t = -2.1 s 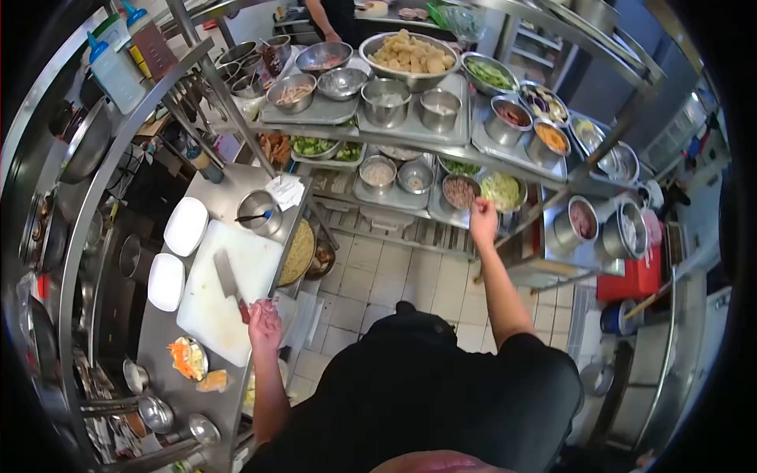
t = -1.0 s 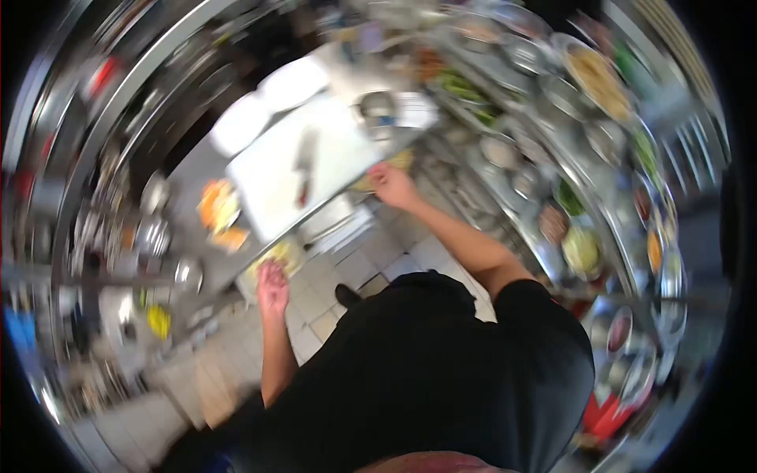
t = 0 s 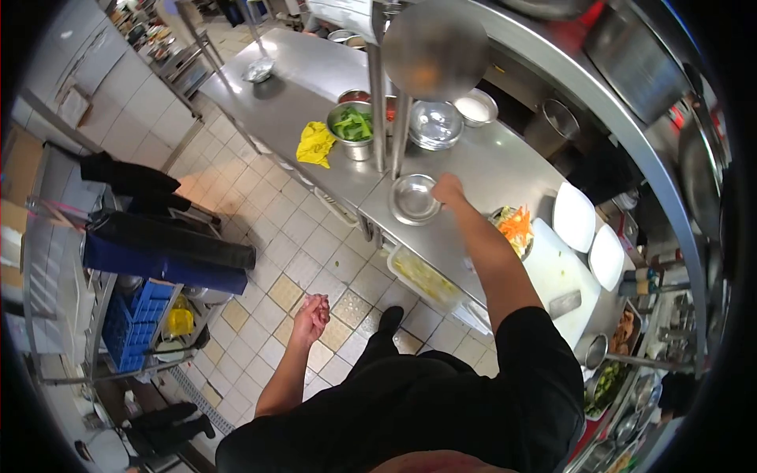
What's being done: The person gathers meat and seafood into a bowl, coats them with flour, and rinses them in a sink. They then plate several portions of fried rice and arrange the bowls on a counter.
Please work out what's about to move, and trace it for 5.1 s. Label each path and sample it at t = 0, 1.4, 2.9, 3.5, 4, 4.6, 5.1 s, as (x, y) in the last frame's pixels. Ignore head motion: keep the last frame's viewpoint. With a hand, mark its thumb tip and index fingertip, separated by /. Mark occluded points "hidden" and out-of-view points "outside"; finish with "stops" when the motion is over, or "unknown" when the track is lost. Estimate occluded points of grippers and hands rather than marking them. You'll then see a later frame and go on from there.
small steel mixing bowl: (415, 199) (555, 470) outside outside outside outside outside
handful of raw pink meat slices: (316, 311) outside outside outside outside outside outside
left hand: (317, 297)/(322, 299) outside outside outside outside outside outside
right hand: (434, 192)/(439, 191) outside outside outside outside outside outside

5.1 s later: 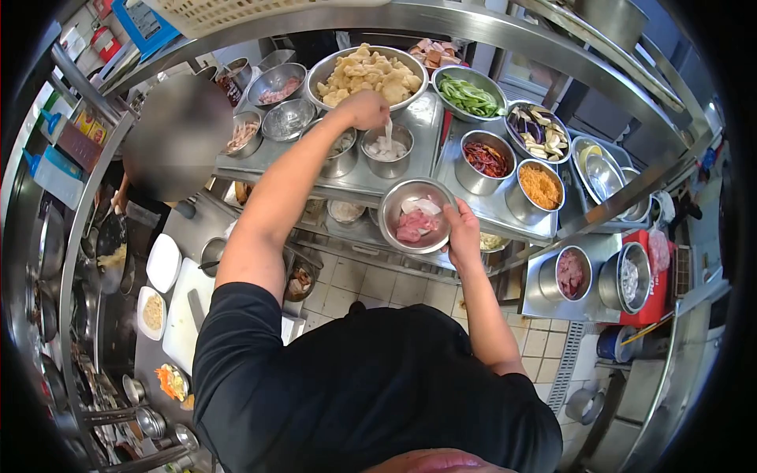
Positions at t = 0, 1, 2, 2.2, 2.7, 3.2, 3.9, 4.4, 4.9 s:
small steel mixing bowl: (418, 215) (399, 204) (406, 207) (402, 204) (381, 205) (323, 281) (301, 342) (310, 353) (302, 352)
handful of raw pink meat slices: (415, 226) (398, 216) (404, 219) (402, 216) (384, 216) (328, 288) (302, 345) (310, 354) (303, 354)
white squid pieces: (420, 206) (403, 192) (410, 197) (406, 193) (382, 192) (321, 265) hidden hidden hidden
white squid strip: hidden hidden (393, 133) (394, 124) (368, 147) (314, 260) (267, 350) hidden hidden
left hand: (385, 119)/(381, 118) (399, 141)/(390, 134) (393, 114)/(387, 111) (395, 105)/(389, 104) (375, 115)/(378, 113) (317, 268)/(312, 256) (262, 347)/(261, 342) (253, 325)/(251, 323) (259, 338)/(256, 332)
right hand: (448, 205)/(442, 197) (428, 191)/(421, 185) (434, 197)/(426, 190) (428, 192)/(423, 185) (408, 185)/(401, 182) (335, 254)/(327, 252) (308, 328)/(306, 326) (317, 342)/(314, 340) (309, 342)/(306, 341)

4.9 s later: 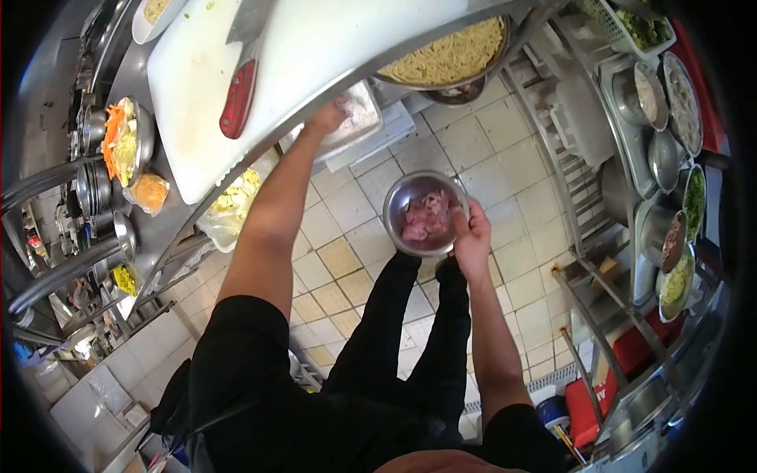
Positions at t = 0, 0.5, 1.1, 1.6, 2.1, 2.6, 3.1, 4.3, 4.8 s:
small steel mixing bowl: (426, 213) (419, 175) (434, 162) (430, 160) (423, 159) (428, 162) (417, 162) (409, 159) (445, 161)
handful of raw pink meat slices: (426, 218) (419, 179) (433, 169) (440, 174) (426, 163) (428, 171) (419, 170) (408, 166) (443, 172)
left hand: (346, 117)/(346, 102) (324, 134)/(321, 128) (413, 170)/(432, 152) (431, 176)/(446, 160) (428, 183)/(436, 174) (363, 131)/(363, 121) (345, 134)/(349, 124) (355, 114)/(358, 106) (402, 127)/(423, 109)
right hand: (456, 210)/(451, 201) (451, 171)/(446, 163) (461, 156)/(454, 146) (461, 158)/(457, 145) (455, 163)/(452, 148) (457, 166)/(455, 153) (448, 165)/(444, 154) (442, 159)/(437, 147) (488, 166)/(483, 148)

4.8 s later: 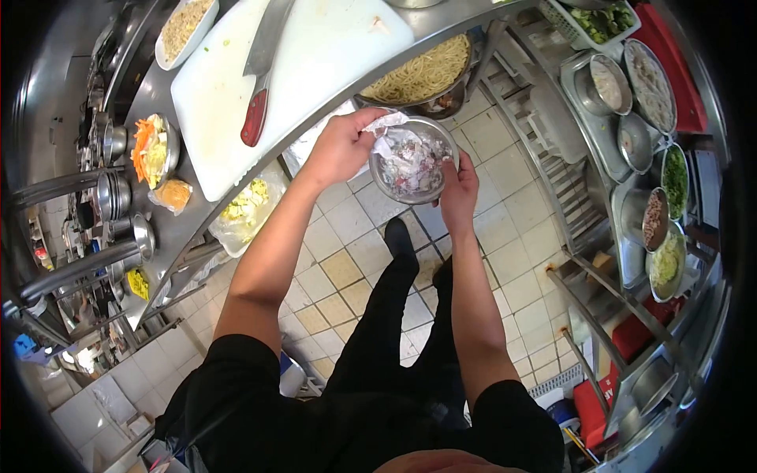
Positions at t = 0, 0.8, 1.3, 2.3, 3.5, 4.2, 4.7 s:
handful of raw pink meat slices: (413, 169) (716, 296) hidden hidden hidden hidden hidden

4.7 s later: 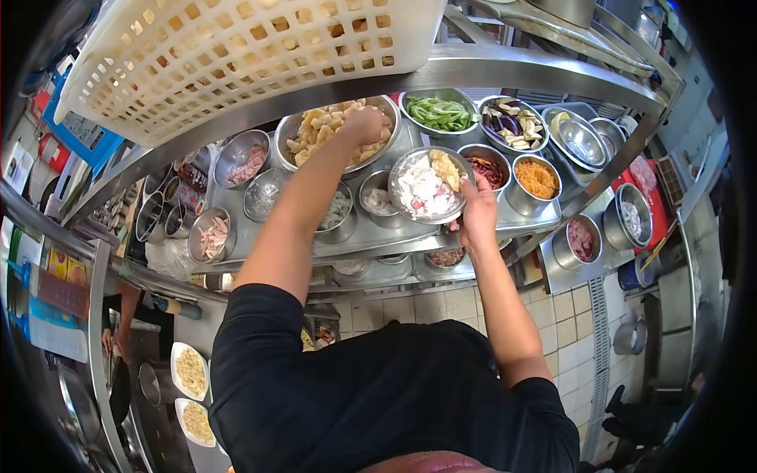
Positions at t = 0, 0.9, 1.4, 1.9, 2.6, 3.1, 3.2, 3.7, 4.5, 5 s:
small steel mixing bowl: (431, 184) (402, 222) (373, 393) outside outside hidden hidden hidden hidden hidden
handful of raw pink meat slices: (426, 195) (402, 227) (378, 372) outside outside hidden hidden hidden hidden hidden
pale yellow fried pieces: (445, 169) (395, 197) (348, 368) outside outside hidden hidden hidden hidden hidden
left hand: (380, 131)/(385, 126) (385, 181)/(381, 175) (322, 417)/(319, 411) outside outside unknown
right hand: (466, 178)/(460, 172) (432, 193)/(423, 189) (374, 342)/(362, 343) outside outside unknown

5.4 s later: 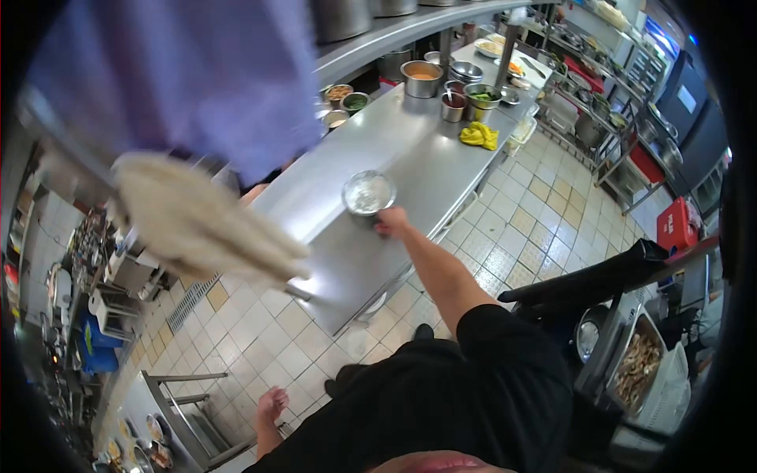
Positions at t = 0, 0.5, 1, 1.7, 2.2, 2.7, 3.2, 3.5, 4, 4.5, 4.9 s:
steel bowl of white flour: (368, 194) (401, 188) (561, 130) (528, 83) (522, 75) (543, 82) (542, 82) (537, 82) (538, 80) (546, 84) (543, 79)
bowl of carrots and cabbage: (516, 70) (516, 70) (516, 70) (516, 70) (490, 59) (487, 56) stops
white squarish plate for fried rice: (488, 48) (488, 48) (488, 48) (488, 48) (488, 48) (485, 53) (494, 57) (511, 75) (508, 84) stops
left hand: (275, 388)/(279, 394) (415, 204)/(420, 214) (539, 124)/(537, 135) (528, 86)/(530, 92) (532, 82)/(533, 85) (553, 89)/(554, 91) (553, 90)/(552, 92) (548, 89)/(547, 92) (550, 87)/(549, 90) stops
right hand: (378, 208)/(380, 213) (421, 179)/(425, 183) (575, 138)/(577, 139) (535, 72)/(532, 76) (497, 65)/(494, 67) (498, 48)/(498, 54) (513, 52)/(514, 55) (528, 62)/(531, 66) (488, 55)/(485, 58) (484, 55)/(482, 58) (493, 51)/(492, 53)

